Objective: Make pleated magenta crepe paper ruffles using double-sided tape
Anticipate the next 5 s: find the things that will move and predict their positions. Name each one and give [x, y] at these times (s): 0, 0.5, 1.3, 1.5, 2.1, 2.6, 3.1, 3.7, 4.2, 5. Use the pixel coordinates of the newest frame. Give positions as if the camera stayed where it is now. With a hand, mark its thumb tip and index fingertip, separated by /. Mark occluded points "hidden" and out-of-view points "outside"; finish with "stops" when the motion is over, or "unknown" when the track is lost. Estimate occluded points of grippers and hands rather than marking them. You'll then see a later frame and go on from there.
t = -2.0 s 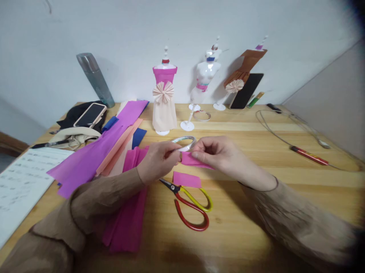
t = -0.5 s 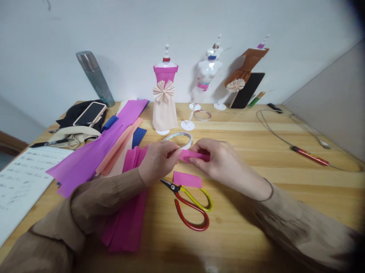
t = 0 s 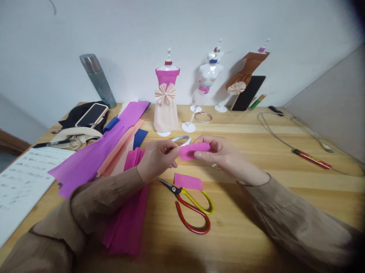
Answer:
small magenta crepe paper piece: [194, 150] [195, 157] [199, 155] [200, 157] [199, 156] [199, 152] [200, 156] stops
left hand: [178, 150]/[180, 157] [181, 151]/[182, 158] [183, 151]/[184, 159] [184, 152]/[184, 159] [183, 150]/[183, 157] [183, 149]/[183, 157] [184, 150]/[184, 156] [185, 152]/[185, 159] [184, 152]/[184, 160] [188, 155]/[186, 163]
right hand: [192, 154]/[194, 153] [187, 156]/[185, 156] [189, 153]/[189, 157] [189, 154]/[191, 159] [185, 155]/[193, 158] [189, 151]/[193, 152] [187, 154]/[188, 153] [188, 153]/[192, 156] [190, 154]/[190, 158] [190, 153]/[188, 157]

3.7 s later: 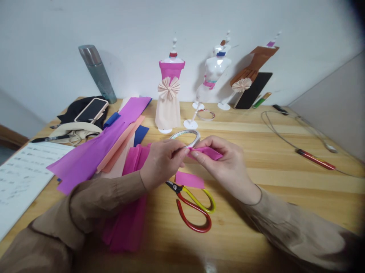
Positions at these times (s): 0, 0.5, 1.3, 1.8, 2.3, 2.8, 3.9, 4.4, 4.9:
white double-sided tape roll: [185, 140] [185, 139] [185, 140] [188, 140] [188, 141] [186, 139] [185, 135] [188, 141] [194, 144]
small magenta crepe paper piece: [205, 153] [205, 155] [206, 155] [206, 158] [206, 158] [205, 154] [196, 145] [197, 154] [201, 160]
left hand: [188, 149]/[187, 157] [187, 149]/[186, 158] [191, 153]/[188, 161] [189, 153]/[192, 158] [189, 152]/[192, 157] [191, 154]/[191, 158] [186, 142]/[185, 149] [187, 151]/[184, 155] [192, 152]/[188, 164]
right hand: [191, 151]/[195, 154] [193, 151]/[193, 155] [193, 151]/[191, 154] [193, 153]/[195, 158] [192, 151]/[204, 159] [189, 150]/[202, 156] [185, 173]/[207, 178] [237, 103]/[244, 111] unknown

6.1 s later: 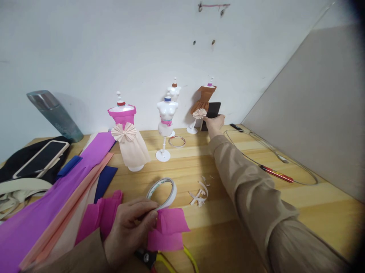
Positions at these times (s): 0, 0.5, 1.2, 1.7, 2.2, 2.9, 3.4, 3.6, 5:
small magenta crepe paper piece: [172, 221] [172, 220] [173, 220] [173, 220] [173, 221] [173, 221] [173, 222] [173, 221] [153, 210]
left hand: [157, 211]/[162, 217] [157, 210]/[163, 215] [158, 211]/[161, 219] [159, 211]/[162, 219] [159, 210]/[162, 219] [160, 212]/[164, 215] [160, 212]/[164, 217] [159, 213]/[164, 216] [150, 201]/[149, 210]

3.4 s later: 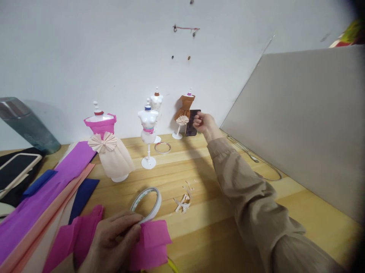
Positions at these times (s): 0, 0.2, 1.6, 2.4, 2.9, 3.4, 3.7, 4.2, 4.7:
white double-sided tape roll: [146, 206] [145, 206] hidden [127, 190] [125, 196] [122, 199] [122, 200] [122, 200] [127, 203]
small magenta crepe paper piece: [155, 234] [155, 233] [133, 224] [136, 213] [139, 216] [139, 221] [136, 223] [135, 225] [141, 220]
left hand: [142, 225]/[146, 230] [141, 226]/[146, 229] [130, 215]/[130, 224] [128, 209]/[128, 211] [124, 212]/[127, 217] [124, 216]/[128, 220] [123, 217]/[127, 219] [123, 216]/[127, 218] [128, 222]/[131, 230]

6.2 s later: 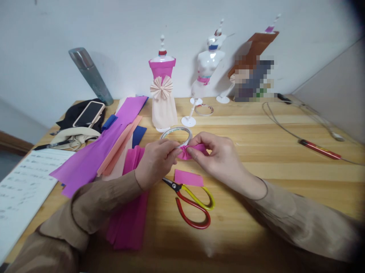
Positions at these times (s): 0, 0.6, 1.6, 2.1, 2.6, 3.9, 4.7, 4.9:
white double-sided tape roll: [176, 138] [177, 139] [175, 139] [176, 140] [177, 140] hidden [188, 132] [181, 134]
small magenta crepe paper piece: [190, 152] [191, 153] [188, 151] [188, 152] [189, 154] [186, 143] stops
left hand: [179, 149]/[181, 153] [181, 152]/[181, 155] [180, 148]/[178, 156] [181, 149]/[179, 157] [181, 150]/[178, 159] [183, 140]/[178, 150] [183, 140]/[176, 149] [181, 142]/[178, 150]

